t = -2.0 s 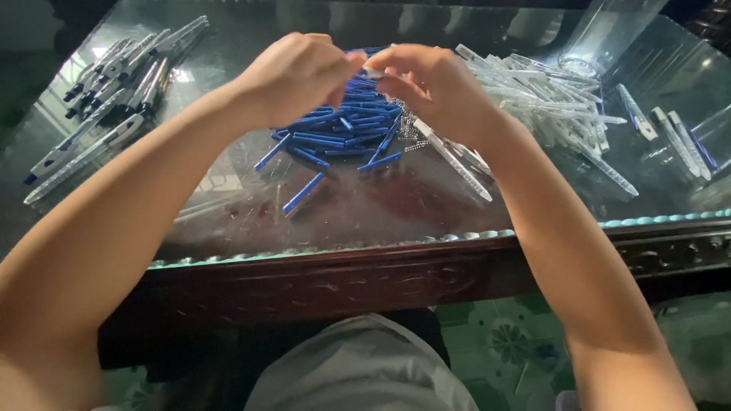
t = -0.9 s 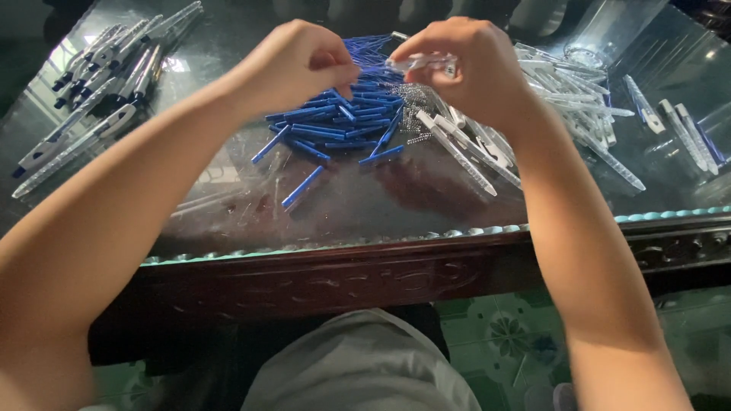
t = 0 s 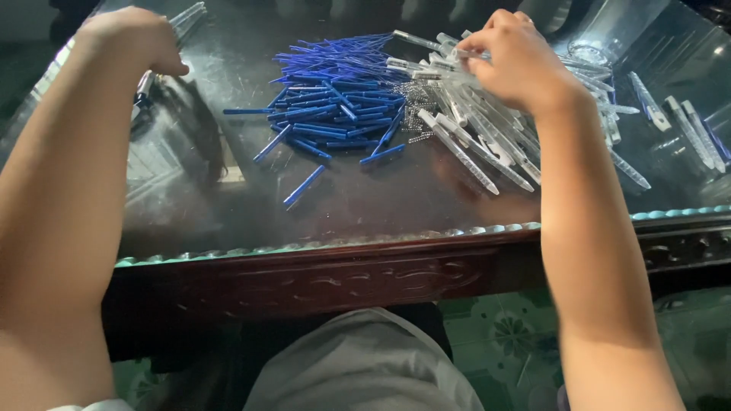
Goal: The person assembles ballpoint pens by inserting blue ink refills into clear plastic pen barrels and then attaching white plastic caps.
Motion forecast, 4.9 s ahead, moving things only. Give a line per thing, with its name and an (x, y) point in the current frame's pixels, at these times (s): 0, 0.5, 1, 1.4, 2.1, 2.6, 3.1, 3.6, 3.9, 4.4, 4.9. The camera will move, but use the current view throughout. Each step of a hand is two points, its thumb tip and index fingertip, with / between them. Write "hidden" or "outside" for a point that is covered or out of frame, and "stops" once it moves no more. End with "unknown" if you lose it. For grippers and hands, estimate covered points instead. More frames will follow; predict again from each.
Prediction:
clear pen with white clip: hidden hidden (176, 72) (323, 10) (393, 65) (440, 50) (445, 63) (455, 63) (473, 65) (477, 72) hidden
clear pen with white clip: hidden hidden hidden hidden (189, 80) (189, 80) (189, 80) (189, 80) (189, 80) (189, 80) (182, 55)
left hand: (189, 70)/(163, 51) (161, 78)/(139, 66) (193, 68)/(170, 60) (274, 3)/(279, 19) (361, 76)/(331, 74) (318, 56)/(293, 97) (396, 90)/(373, 113) (330, 36)/(329, 49) (306, 28)/(292, 38) (184, 51)/(198, 63) (211, 62)/(210, 84)
right hand: (467, 60)/(459, 52) (451, 52)/(455, 32) (442, 52)/(442, 38) (405, 45)/outside (390, 68)/(383, 58) (411, 60)/(395, 46) (390, 86)/(374, 72) (435, 77)/(405, 67) (445, 80)/(432, 70) (453, 67)/(453, 44) (436, 39)/(430, 9)

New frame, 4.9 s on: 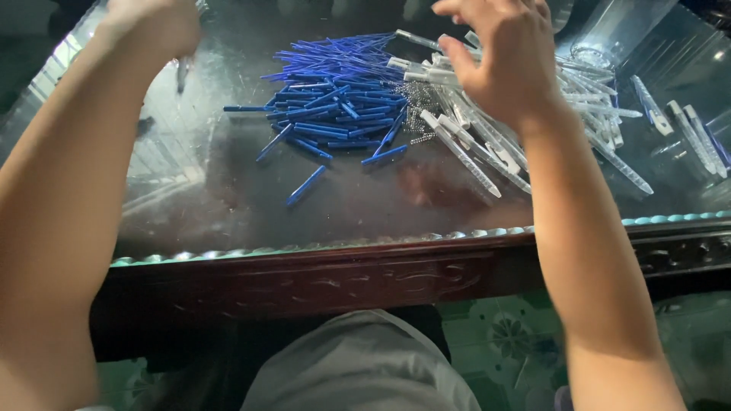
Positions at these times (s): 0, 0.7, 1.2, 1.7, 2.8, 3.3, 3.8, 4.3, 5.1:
clear pen with white clip: (185, 55) (390, 58) (412, 72) (462, 52) (522, 30) (505, 59) hidden hidden hidden
clear pen with white clip: (91, 144) (91, 144) (91, 144) (91, 144) (91, 144) (91, 144) (91, 144) (143, 120) (421, 49)
left hand: (214, 61)/(212, 83) (362, 8)/(365, 36) (378, 80)/(365, 104) (319, 79)/(304, 83) (206, 17)/(218, 30) (134, 106)/(112, 75) (133, 108)/(115, 90) (176, 88)/(153, 83) (372, 59)/(345, 58)
right hand: (442, 42)/(437, 11) (395, 58)/(397, 50) (394, 78)/(390, 67) (460, 64)/(411, 44) (470, 53)/(441, 51) (483, 50)/(459, 20) (466, 45)/(456, 24) (450, 9)/outside (382, 61)/(372, 55)

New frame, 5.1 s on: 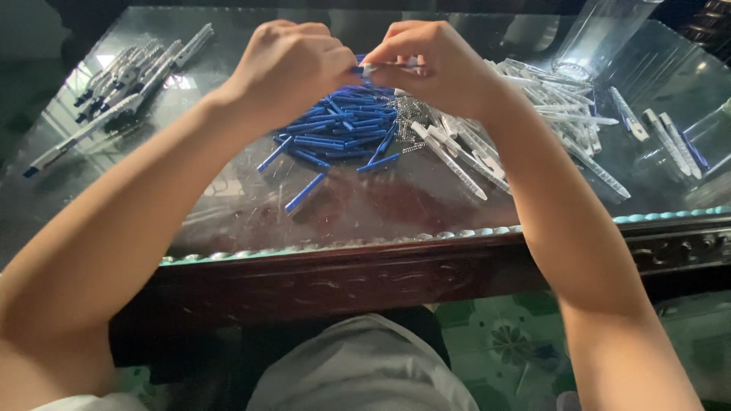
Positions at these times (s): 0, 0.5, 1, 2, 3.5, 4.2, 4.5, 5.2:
clear pen with white clip: (394, 69) (429, 58) (465, 58) (493, 46) hidden hidden hidden hidden
clear pen with white clip: (192, 47) (192, 47) hidden hidden (346, 33) (396, 69) (429, 60) (437, 59)
left hand: (362, 77)/(336, 77) (365, 63)/(351, 104) (320, 79)/(314, 106) (231, 70)/(235, 41) (338, 29)/(347, 35) (348, 71)/(335, 78) (314, 55)/(308, 71) (333, 100)/(322, 70)
right hand: (369, 79)/(360, 74) (371, 71)/(355, 65) (422, 69)/(397, 55) (441, 77)/(429, 75) (367, 64)/(369, 38) (374, 74)/(378, 69) (412, 69)/(378, 57) (421, 63)/(387, 61)

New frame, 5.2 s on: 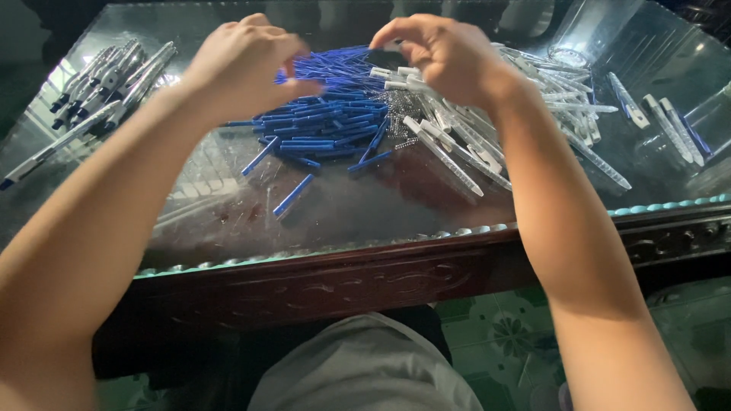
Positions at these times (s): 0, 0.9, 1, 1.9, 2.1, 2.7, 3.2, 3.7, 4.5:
clear pen with white clip: (423, 48) (470, 38) (467, 37) hidden hidden hidden hidden hidden hidden
clear pen with white clip: hidden hidden hidden hidden (193, 40) (358, 86) (368, 77) (378, 82) (430, 59)
left hand: (320, 94)/(308, 64) (180, 84)/(181, 84) (175, 81)/(180, 83) (179, 75)/(178, 76) (190, 33)/(177, 33) (358, 53)/(325, 78) (328, 63)/(301, 43) (307, 59)/(306, 73) (296, 45)/(276, 86)
right hand: (407, 53)/(373, 51) (436, 63)/(417, 63) (438, 59)/(421, 55) (421, 50)/(422, 41) (416, 41)/(416, 19) (364, 39)/(317, 84) (388, 79)/(374, 89) (372, 86)/(369, 99) (418, 70)/(377, 60)

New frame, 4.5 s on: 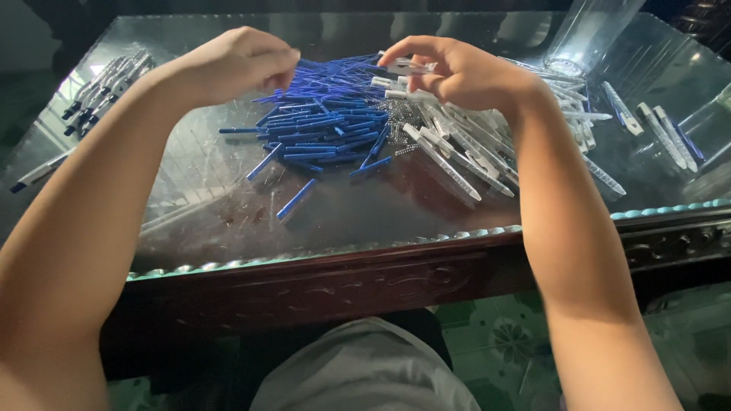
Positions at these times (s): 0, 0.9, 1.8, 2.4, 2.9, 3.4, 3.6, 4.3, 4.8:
clear pen with white clip: (428, 69) (420, 77) (479, 51) (470, 70) hidden hidden hidden hidden hidden
clear pen with white clip: (203, 88) (203, 88) (203, 88) (203, 88) (232, 101) (341, 46) (367, 70) (410, 63) (408, 54)
left hand: (299, 55)/(280, 94) (361, 85)/(355, 80) (195, 76)/(202, 69) (177, 67)/(193, 28) (209, 119)/(193, 131) (300, 46)/(310, 46) (354, 65)/(321, 72) (297, 41)/(284, 78) (359, 99)/(341, 101)
right hand: (416, 80)/(378, 70) (389, 79)/(366, 81) (440, 78)/(424, 74) (432, 80)/(425, 60) (418, 58)/(416, 45) (370, 52)/(367, 50) (362, 63)/(359, 79) (384, 67)/(360, 55) (366, 79)/(356, 82)

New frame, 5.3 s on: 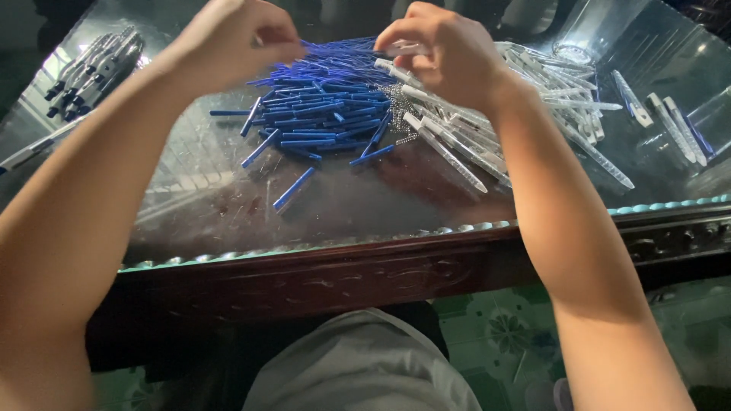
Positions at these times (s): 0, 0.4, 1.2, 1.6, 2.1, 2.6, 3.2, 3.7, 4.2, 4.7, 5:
clear pen with white clip: (428, 49) (468, 33) (454, 65) hidden hidden hidden hidden hidden hidden hidden hidden
clear pen with white clip: hidden hidden hidden hidden (373, 47) (380, 78) (427, 58) (440, 57) (469, 35) (465, 57) (461, 63)
left hand: (304, 52)/(295, 53) (275, 46)/(257, 44) unknown
right hand: (395, 64)/(380, 55) (427, 60)/(399, 62) (408, 60)/(404, 40) unknown

